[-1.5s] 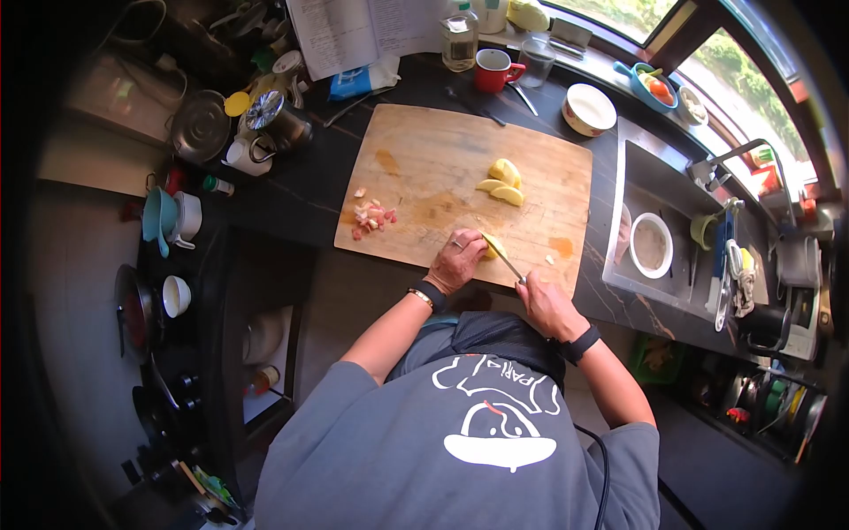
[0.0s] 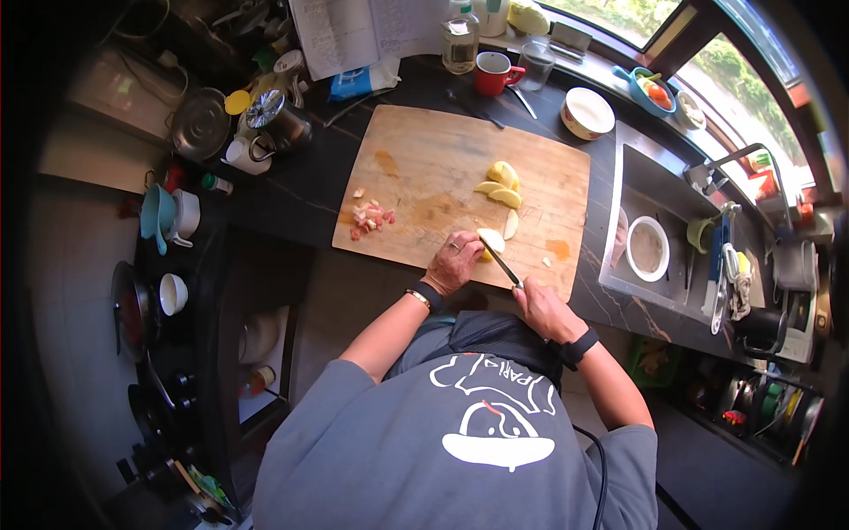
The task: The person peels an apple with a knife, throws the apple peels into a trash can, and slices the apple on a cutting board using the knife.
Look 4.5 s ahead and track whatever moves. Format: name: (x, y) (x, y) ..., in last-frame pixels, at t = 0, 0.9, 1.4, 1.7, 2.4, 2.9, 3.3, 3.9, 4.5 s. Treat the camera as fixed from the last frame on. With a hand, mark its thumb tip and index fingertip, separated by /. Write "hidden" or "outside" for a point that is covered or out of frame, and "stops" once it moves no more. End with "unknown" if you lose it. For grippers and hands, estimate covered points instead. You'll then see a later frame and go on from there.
kitchen knife: (508, 272) (504, 266) (493, 252) (498, 258) (536, 255) (520, 269) (514, 269) (514, 275) (509, 267)
wide pale apple slice: (492, 238) (492, 239) (493, 240) (493, 239) (492, 218) stops
right hand: (516, 290)/(529, 291) (508, 282)/(519, 285) (497, 270)/(509, 274) (502, 276)/(513, 279) (537, 277)/(544, 283) (526, 286)/(536, 286) (520, 283)/(533, 283) (521, 291)/(533, 291) (517, 282)/(529, 283)

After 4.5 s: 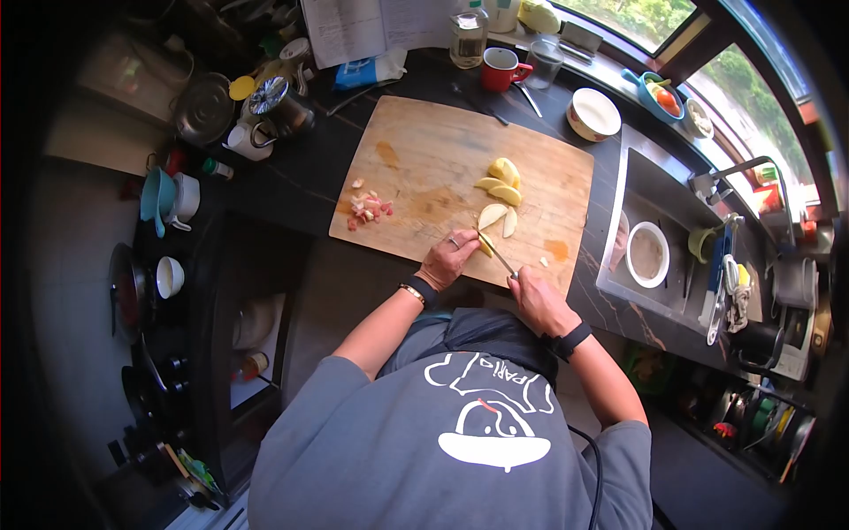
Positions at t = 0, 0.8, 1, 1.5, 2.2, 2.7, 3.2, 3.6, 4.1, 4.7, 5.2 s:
kitchen knife: (505, 265) (527, 295) (522, 281) (502, 269) (529, 287) (541, 261) (519, 261) (515, 265) (519, 262) (541, 224) (537, 241)
yellow apple chunk: (486, 245) (484, 244) (483, 244) (483, 243) (482, 243) (491, 244) (492, 249) (493, 250) (492, 247) (498, 214) (498, 209)
left hand: (470, 249)/(479, 242) (468, 250)/(478, 242) (466, 251)/(476, 244) (464, 250)/(473, 243) (466, 248)/(473, 240) (481, 249)/(486, 240) (479, 253)/(486, 242) (479, 256)/(490, 247) (481, 255)/(490, 246) (487, 219)/(484, 213) (476, 229)/(475, 226)
right hand: (512, 281)/(525, 282) (535, 313)/(548, 313) (529, 300)/(541, 300) (505, 281)/(518, 283) (538, 307)/(548, 306) (547, 282)/(554, 284) (525, 275)/(535, 277) (521, 277)/(531, 279) (524, 275)/(534, 275) (546, 240)/(554, 245) (548, 257)/(556, 261)

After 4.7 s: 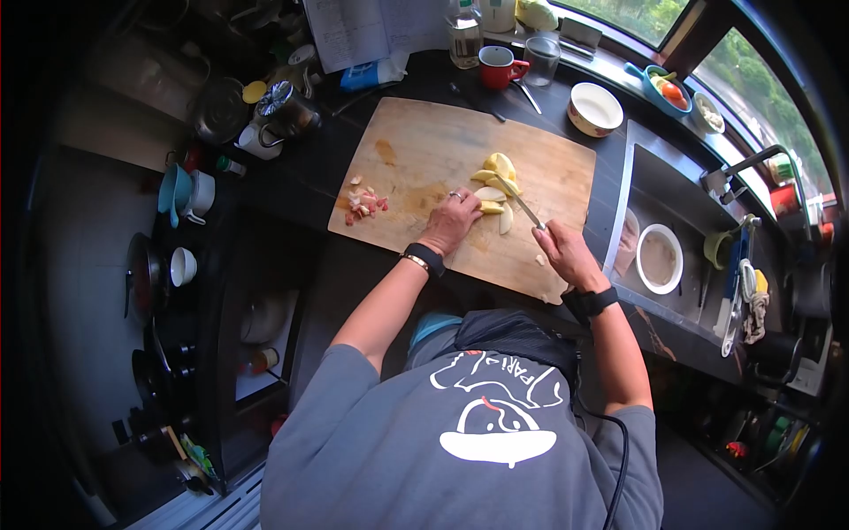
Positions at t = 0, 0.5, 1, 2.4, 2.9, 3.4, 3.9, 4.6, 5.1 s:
kitchen knife: (533, 217) (531, 236) (569, 275) (535, 264) (537, 264) (539, 279) (532, 278) (531, 283) (541, 304)
thin apple sliver: hidden (480, 219) hidden (501, 244) (503, 247) (514, 255) stops
left hand: (479, 214)/(476, 208) (468, 224)/(466, 220) (484, 216)/(485, 211) (490, 258)/(497, 249) (500, 250)/(501, 245) (502, 268)/(509, 259) (505, 266)/(512, 255) (501, 266)/(512, 254) (498, 266)/(510, 255)
right hand: (537, 234)/(548, 240) (541, 253)/(552, 258) (583, 289)/(589, 292) (544, 281)/(553, 281) (544, 286)/(554, 285) (547, 295)/(557, 295) (537, 294)/(549, 294) (535, 301)/(547, 303) (544, 327)/(556, 329)

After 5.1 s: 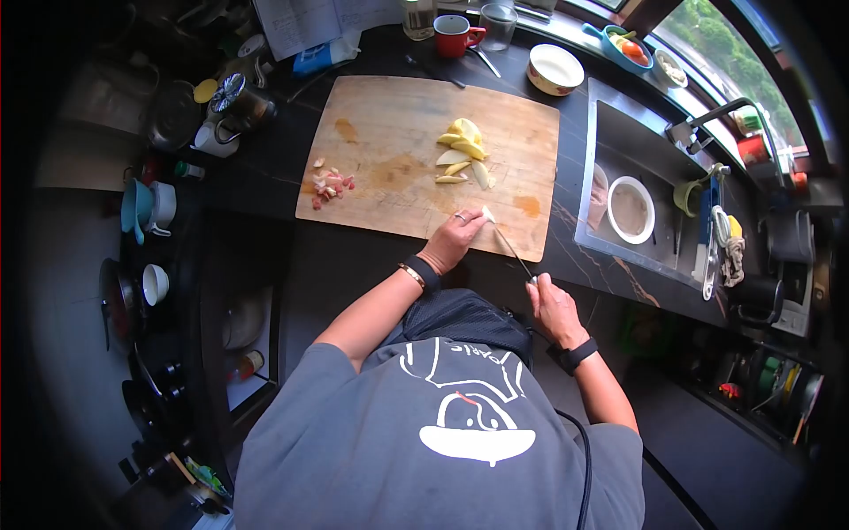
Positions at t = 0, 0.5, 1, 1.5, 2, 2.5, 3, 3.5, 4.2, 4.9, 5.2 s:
kitchen knife: (521, 262) (508, 254) (530, 251) (507, 239) (501, 242) (502, 245) (510, 255) (499, 246) (497, 241) (507, 253) (498, 245)
right hand: (527, 285)/(539, 286) (515, 274)/(527, 275) (534, 271)/(543, 274) (511, 259)/(522, 260) (504, 262)/(516, 264) (503, 262)/(515, 264) (512, 277)/(524, 281) (503, 265)/(514, 269) (499, 256)/(510, 260) (511, 276)/(522, 280) (500, 262)/(512, 266)

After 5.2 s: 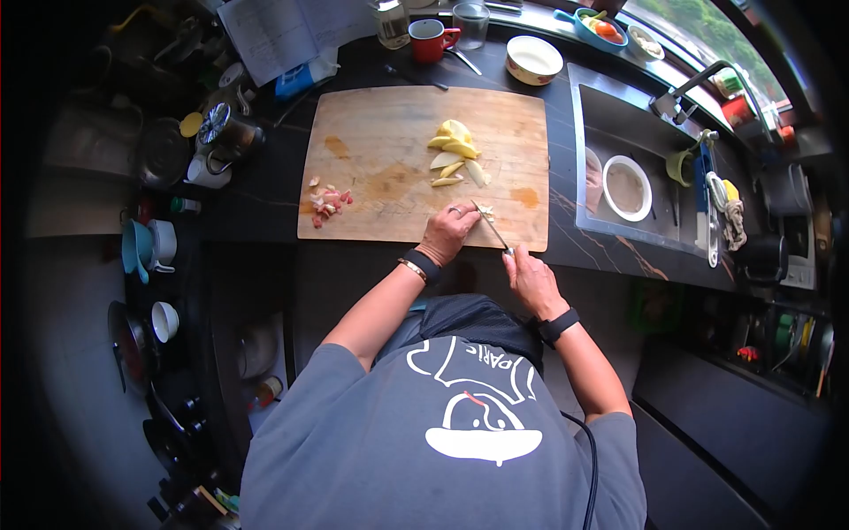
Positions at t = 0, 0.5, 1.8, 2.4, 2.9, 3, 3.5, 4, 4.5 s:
kitchen knife: (501, 240) (513, 257) (512, 225) (504, 241) (503, 234) (500, 232) (519, 249) (494, 234) (510, 242)
thin apple sliver: (486, 212) (485, 213) (494, 195) stops
thin yellow apple wedge: (446, 182) (446, 182) (464, 196) (480, 219) stops
left hand: (471, 221)/(477, 215) (467, 225)/(477, 216) (445, 202)/(449, 196) (465, 232)/(472, 222) stops
right hand: (506, 257)/(518, 259) (520, 275)/(531, 276) (518, 244)/(528, 247) (511, 255)/(524, 254) (512, 249)/(526, 246) (509, 247)/(522, 244) (528, 266)/(539, 263) (504, 249)/(516, 248) (524, 262)/(536, 262)

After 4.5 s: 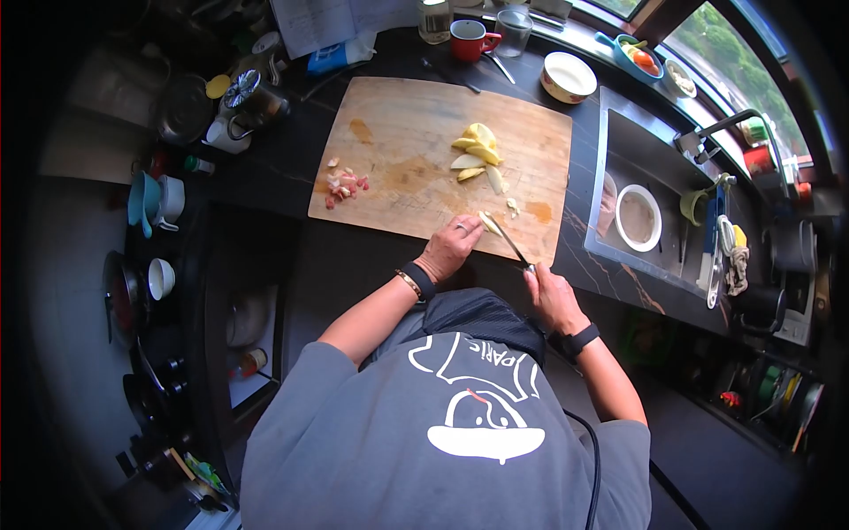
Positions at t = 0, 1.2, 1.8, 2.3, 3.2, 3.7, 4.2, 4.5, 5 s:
right hand: (529, 275)/(541, 276) (527, 263)/(534, 268) (524, 255)/(535, 258) (529, 267)/(536, 263) (519, 261)/(528, 260) (517, 268)/(527, 268) (519, 269)/(530, 269) (513, 264)/(524, 264) (523, 272)/(532, 272)

